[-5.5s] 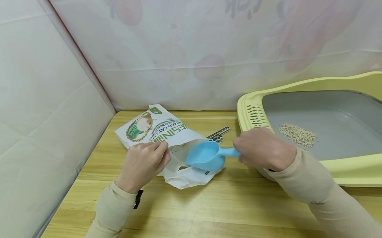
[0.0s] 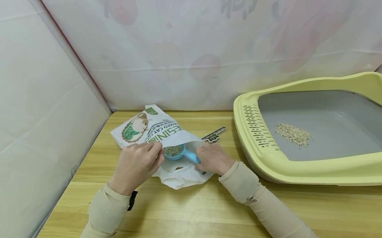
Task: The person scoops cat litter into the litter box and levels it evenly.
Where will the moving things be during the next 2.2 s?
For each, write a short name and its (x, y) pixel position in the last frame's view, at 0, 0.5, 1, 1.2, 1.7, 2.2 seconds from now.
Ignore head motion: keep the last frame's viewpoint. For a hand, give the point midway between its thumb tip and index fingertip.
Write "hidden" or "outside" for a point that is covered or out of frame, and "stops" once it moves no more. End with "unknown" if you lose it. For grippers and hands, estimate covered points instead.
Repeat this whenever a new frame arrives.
right hand: (206, 166) (209, 165) (211, 164) (213, 165) (221, 163) (218, 162)

